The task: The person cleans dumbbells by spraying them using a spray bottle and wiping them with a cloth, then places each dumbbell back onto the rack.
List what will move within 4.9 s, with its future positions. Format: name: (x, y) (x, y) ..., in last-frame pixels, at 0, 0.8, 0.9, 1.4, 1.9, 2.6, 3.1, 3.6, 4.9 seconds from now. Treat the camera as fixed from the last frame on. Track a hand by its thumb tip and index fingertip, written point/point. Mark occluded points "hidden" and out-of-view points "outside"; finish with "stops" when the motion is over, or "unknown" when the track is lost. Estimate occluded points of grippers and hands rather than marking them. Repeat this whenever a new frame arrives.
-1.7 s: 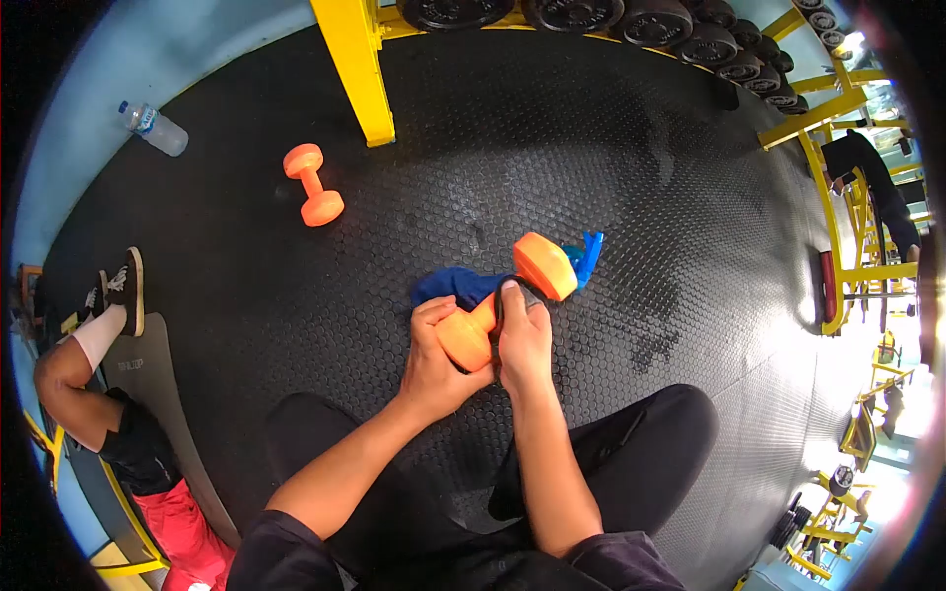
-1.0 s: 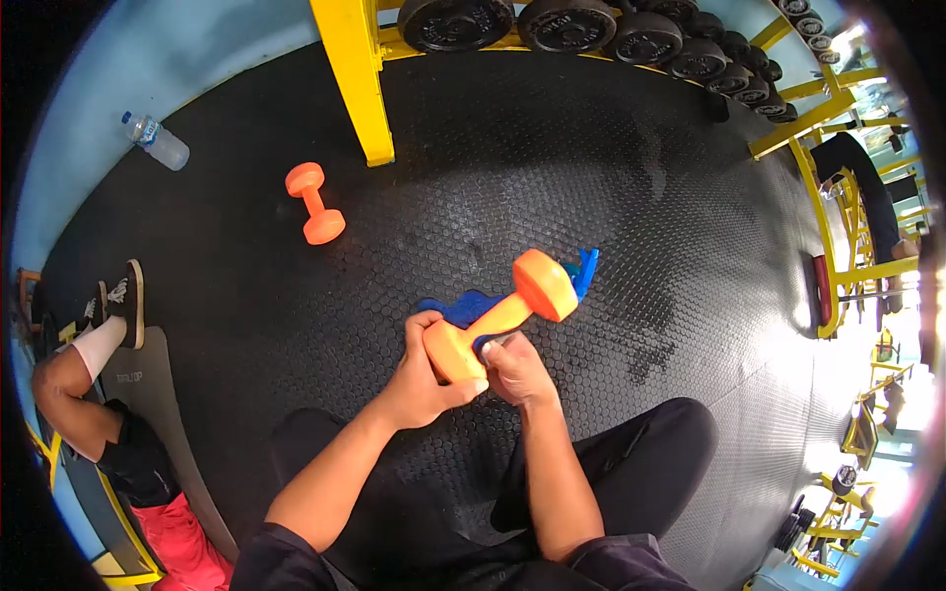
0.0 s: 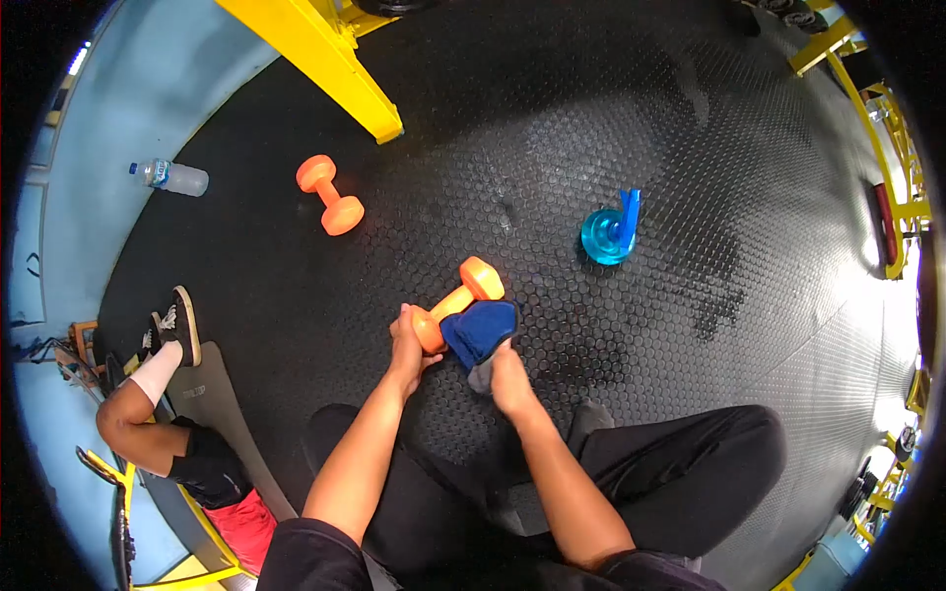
orange dumbbell: (454, 304) (462, 306) (464, 305) (466, 313) (468, 312) (460, 283) (458, 276) (458, 258) (474, 310)
blue and gray cloth: (479, 335) (467, 335) (468, 327) (469, 350) (470, 344) (470, 313) (461, 322) (460, 306) (509, 308)
left hand: (409, 306)/(422, 316) (416, 319)/(417, 310) (428, 326)/(420, 313) (412, 303)/(429, 305) (415, 296)/(434, 308) (409, 285)/(405, 272) (407, 262)/(419, 263) (403, 246)/(416, 266) (483, 307)/(478, 289)
right hand: (498, 339)/(482, 354) (421, 343)/(432, 325) (416, 319)/(431, 311) (440, 363)/(441, 353) (443, 358)/(443, 339) (421, 286)/(429, 270) (426, 326)/(436, 305) (430, 298)/(433, 274) (506, 313)/(502, 293)

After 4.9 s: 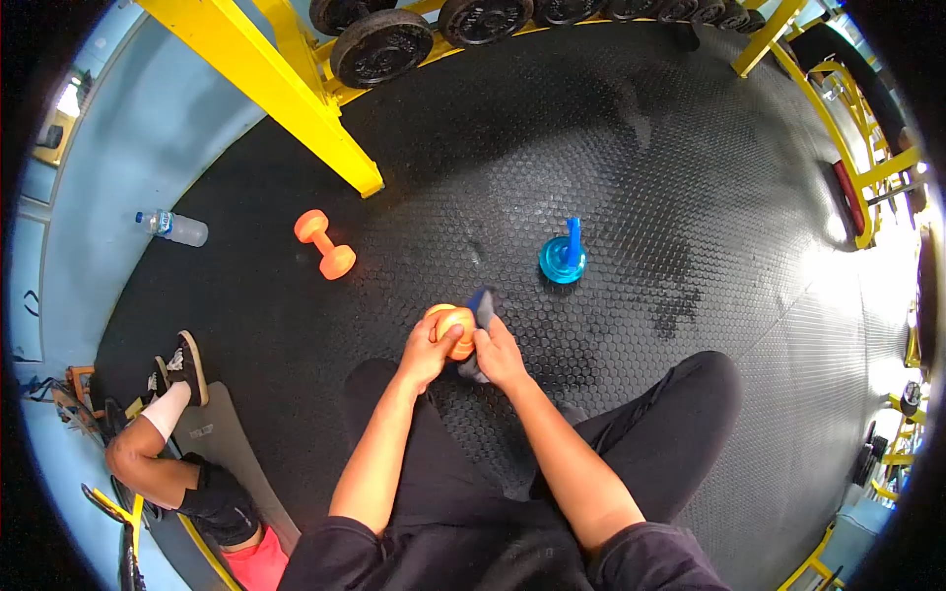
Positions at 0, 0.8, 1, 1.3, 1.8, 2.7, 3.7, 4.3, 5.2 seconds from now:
orange dumbbell: (452, 329) (431, 323) (416, 318) (441, 318) (451, 320) hidden hidden (410, 313) hidden
blue and gray cloth: (480, 325) (458, 341) (444, 310) (479, 318) (481, 298) (430, 298) (416, 302) (475, 319) hidden
left hand: (459, 325)/(455, 313) (421, 323)/(417, 309) (427, 320)/(419, 295) (446, 315)/(423, 317) (466, 331)/(458, 304) (456, 330)/(462, 319) (451, 325)/(447, 306) (411, 298)/(411, 297) unknown
right hand: (478, 329)/(474, 314) (436, 335)/(448, 316) (433, 317)/(440, 310) (454, 323)/(462, 321) (460, 312)/(471, 303) (415, 328)/(418, 303) (422, 326)/(415, 294) (462, 332)/(483, 308) unknown

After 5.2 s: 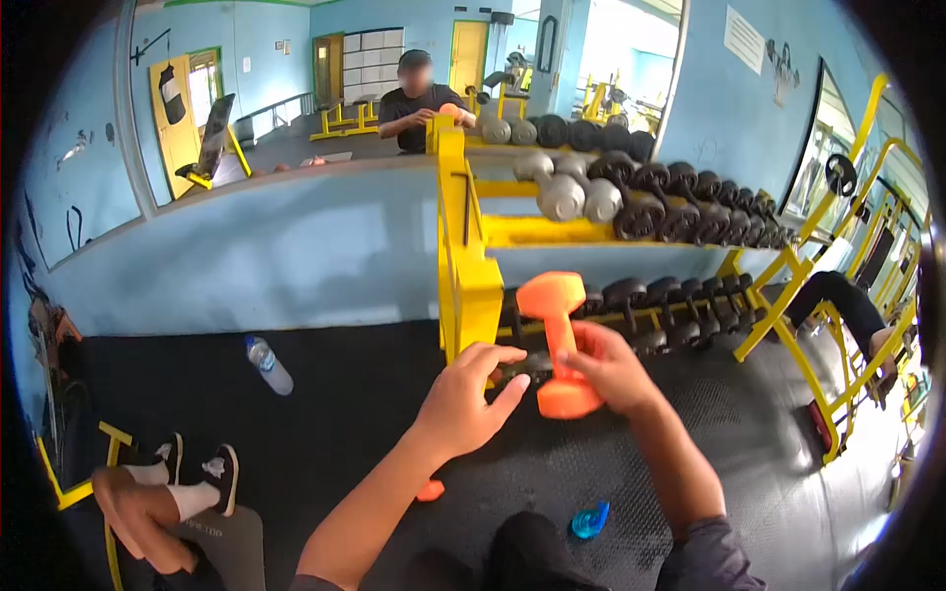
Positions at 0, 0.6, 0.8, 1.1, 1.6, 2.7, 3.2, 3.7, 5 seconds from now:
orange dumbbell: (560, 344) (509, 207) (510, 209) (508, 212) (508, 211) (488, 194) (499, 191) (498, 206) (513, 209)
left hand: (526, 385)/(522, 358) (518, 256)/(503, 244) stops
right hand: (557, 354)/(552, 342) (499, 189)/(516, 185) (497, 188)/(513, 185) (495, 188)/(511, 187) (494, 184)/(509, 189) (489, 208)/(484, 181) (502, 210)/(500, 199) (482, 202)/(484, 196) (490, 186)/(489, 188)

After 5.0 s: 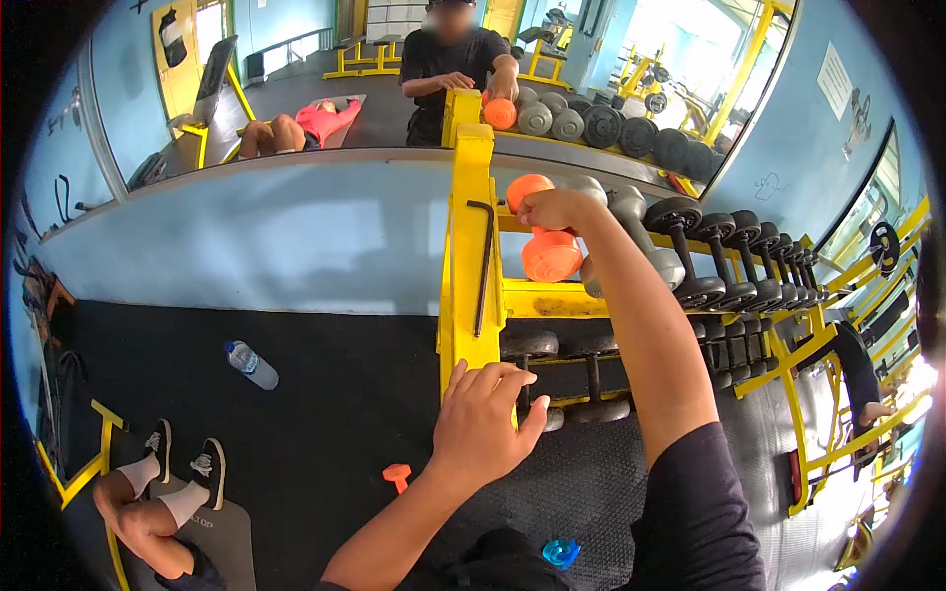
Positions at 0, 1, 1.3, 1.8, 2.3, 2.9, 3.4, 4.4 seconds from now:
orange dumbbell: (399, 480) (399, 480) (399, 480) (399, 480) (399, 480) (399, 480) (449, 540) outside
blue spray bottle: (560, 553) (560, 553) (560, 553) (560, 553) (560, 553) (560, 553) (560, 553) outside
left hand: (543, 404)/(528, 382) (541, 405)/(526, 384) (542, 406)/(526, 384) (541, 404)/(527, 383) (435, 494)/(430, 482) (426, 554)/(411, 537) (431, 522)/(423, 507) (502, 576)/(500, 568)
right hand: (522, 225)/(519, 222) (518, 261)/(529, 240) (537, 264)/(535, 237) (522, 271)/(526, 221) (528, 358)/(535, 328) (476, 584)/(478, 576) (560, 568)/(591, 544) outside/(546, 586)

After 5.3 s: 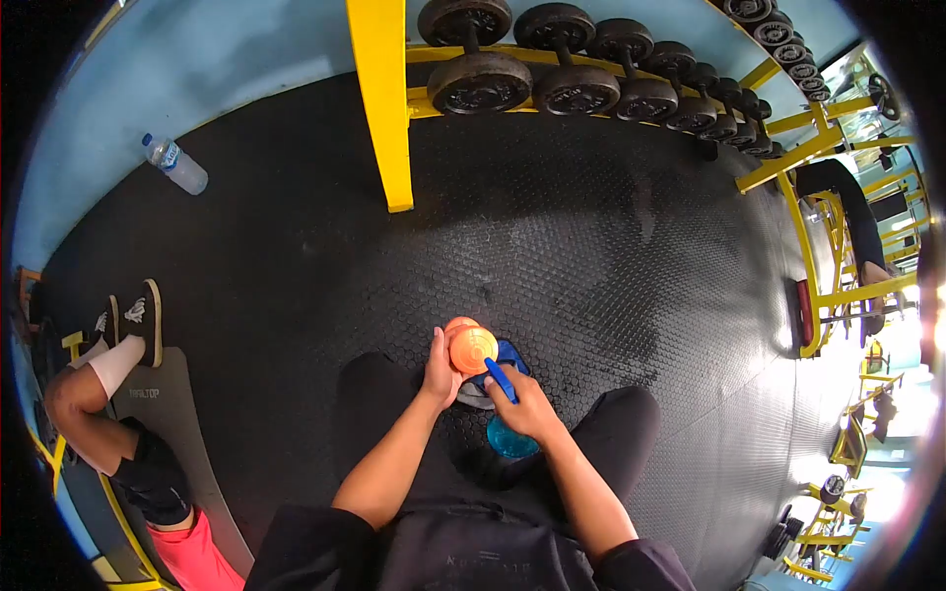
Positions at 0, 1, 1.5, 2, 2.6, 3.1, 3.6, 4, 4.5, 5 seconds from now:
orange dumbbell: (470, 346) (470, 346) (470, 344) (471, 343) (439, 332) (442, 325) (462, 338) (479, 348) (528, 372) (483, 332)
blue and gray cloth: (495, 375) (495, 375) (494, 373) (500, 351) (457, 368) (459, 337) (466, 333) (496, 348) (539, 316) (485, 338)
blue spray bottle: (510, 420) (557, 345) stops
left hand: (436, 330)/(469, 328) (443, 330)/(467, 326) (446, 331)/(464, 325) (448, 329)/(469, 323) (421, 324)/(465, 329) (416, 328)/(469, 333) (435, 335)/(477, 347) (463, 359)/(465, 341) (501, 403)/(518, 398) (490, 382)/(484, 368)
right hand: (489, 384)/(493, 378) (556, 347)/(574, 341) (500, 377)/(517, 381) (513, 362)/(518, 347) (459, 325)/(463, 319) (460, 340)/(473, 322) (459, 363)/(461, 344) (471, 367)/(503, 336) (541, 345)/(526, 317) (489, 351)/(490, 325)

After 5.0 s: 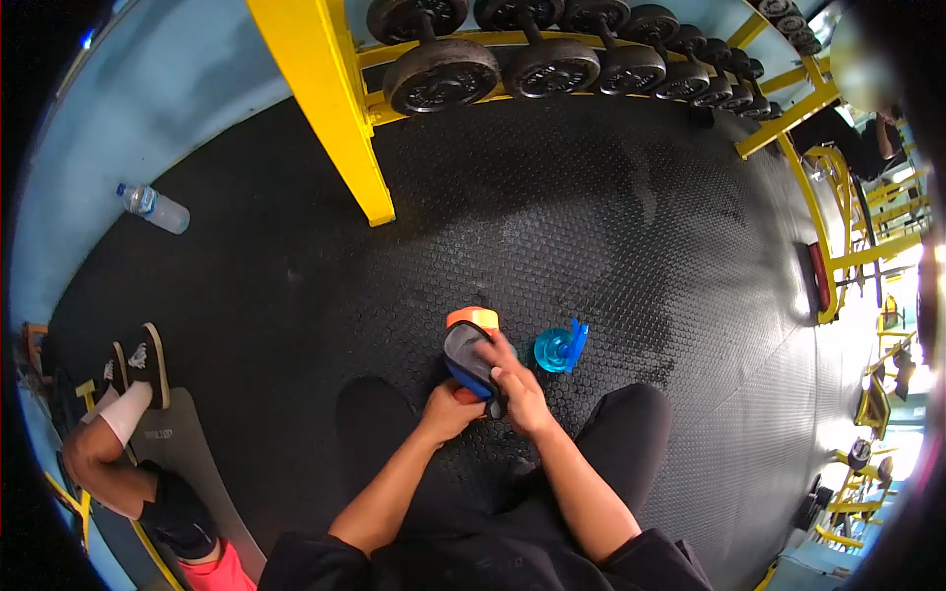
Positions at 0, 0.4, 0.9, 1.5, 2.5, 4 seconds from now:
orange dumbbell: (471, 355) (500, 359) (513, 360) (459, 366) (468, 366) (444, 370)
blue and gray cloth: (471, 363) (464, 358) (454, 351) (480, 393) (496, 372) (498, 387)
left hand: (489, 401)/(482, 385) (499, 417)/(484, 378) (503, 416)/(481, 373) (476, 396)/(452, 352) (469, 397)/(463, 365) (448, 357)/(442, 358)
right hand: (482, 372)/(482, 342) (484, 360)/(484, 358) (516, 353)/(503, 344) (477, 399)/(477, 372) (483, 365)/(491, 351) (471, 396)/(499, 348)

